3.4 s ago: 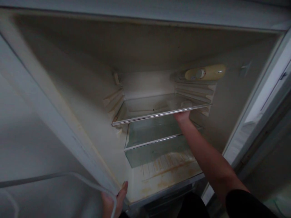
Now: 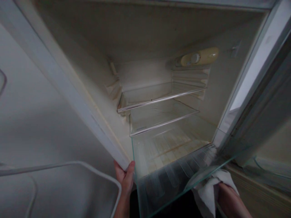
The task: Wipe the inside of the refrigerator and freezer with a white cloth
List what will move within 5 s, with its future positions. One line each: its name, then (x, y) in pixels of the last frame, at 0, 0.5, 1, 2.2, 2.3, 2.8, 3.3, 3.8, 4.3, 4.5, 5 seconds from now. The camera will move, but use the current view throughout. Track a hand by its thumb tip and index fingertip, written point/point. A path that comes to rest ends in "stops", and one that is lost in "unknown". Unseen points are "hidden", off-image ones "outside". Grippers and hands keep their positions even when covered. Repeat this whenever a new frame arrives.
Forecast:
white cloth: (211, 189) (190, 175) (171, 164) (188, 139) (185, 140) (152, 165) (197, 142) (153, 168) (188, 148) (198, 145) (165, 163)
clear green plastic drawer: (180, 167) (174, 162) stops

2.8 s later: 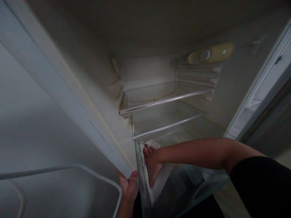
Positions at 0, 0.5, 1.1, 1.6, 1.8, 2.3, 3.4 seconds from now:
white cloth: (156, 170) (203, 145) (157, 172) (194, 151) (203, 148) (170, 168) (149, 154)
right hand: (156, 186)/(140, 154) (218, 159)/(188, 137) (167, 192)/(144, 159) (208, 165)/(174, 146) (222, 165)/(189, 138) (186, 183)/(155, 157) (146, 158)/(141, 145)

